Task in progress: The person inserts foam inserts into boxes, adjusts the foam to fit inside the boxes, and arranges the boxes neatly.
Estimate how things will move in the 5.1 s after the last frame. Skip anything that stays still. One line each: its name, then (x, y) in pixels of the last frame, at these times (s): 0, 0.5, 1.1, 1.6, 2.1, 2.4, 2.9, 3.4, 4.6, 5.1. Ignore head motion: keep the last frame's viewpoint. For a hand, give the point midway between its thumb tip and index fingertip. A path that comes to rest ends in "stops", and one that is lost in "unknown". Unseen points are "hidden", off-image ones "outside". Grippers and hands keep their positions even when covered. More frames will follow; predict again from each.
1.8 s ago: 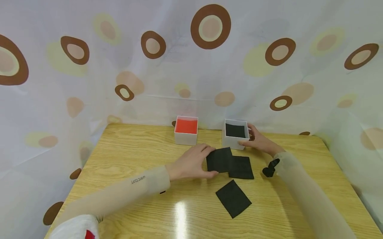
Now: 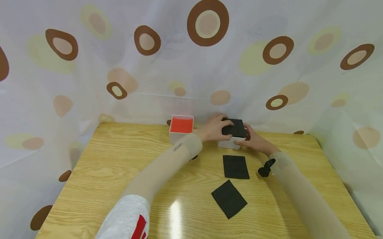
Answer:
left hand: (235, 130) (240, 134) (243, 138) (244, 137) (237, 136) (236, 138) (232, 136) (231, 137) (240, 140) (240, 138)

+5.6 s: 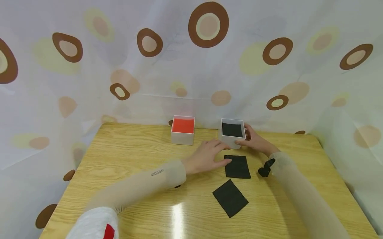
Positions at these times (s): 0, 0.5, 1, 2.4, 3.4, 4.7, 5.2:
black foam square: (230, 198) (230, 198) (231, 197) (230, 191) (224, 198) (214, 186) (216, 186)
left hand: (234, 154) (230, 183) (234, 187) (227, 191) (220, 195) (212, 182) (214, 187)

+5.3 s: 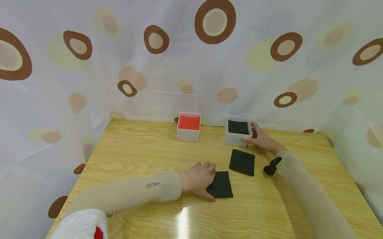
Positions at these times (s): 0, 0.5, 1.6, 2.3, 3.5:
black foam square: (220, 185) (218, 184) (235, 131) (240, 125) (241, 127)
left hand: (219, 183) (218, 182) (234, 131) (240, 126) (244, 136)

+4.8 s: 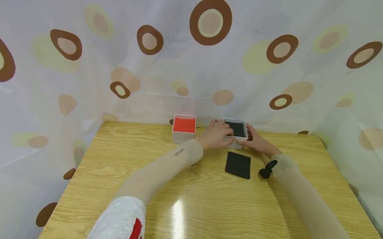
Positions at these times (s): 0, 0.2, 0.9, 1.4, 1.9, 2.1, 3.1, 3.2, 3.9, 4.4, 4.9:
left hand: (236, 137) (236, 138) (237, 132) (229, 129) stops
right hand: (242, 131) (242, 131) (242, 131) (242, 132) (242, 132) (242, 132) (247, 151) (247, 156) (248, 165) stops

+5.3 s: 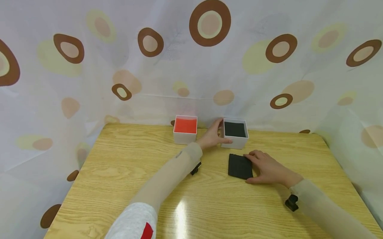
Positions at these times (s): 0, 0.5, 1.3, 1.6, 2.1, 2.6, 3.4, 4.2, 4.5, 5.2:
black foam square: (241, 167) (242, 162) (241, 129) (237, 127) (235, 127) stops
right hand: (247, 166) (249, 161) (250, 129) (246, 127) (242, 128) (235, 133) (234, 136) (231, 140) (238, 136) (241, 130)

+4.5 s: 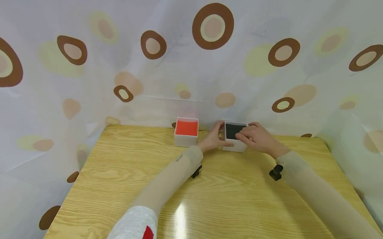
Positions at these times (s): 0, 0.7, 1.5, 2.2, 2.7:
right hand: (240, 138) (242, 132) (233, 128) (238, 124) (236, 126)

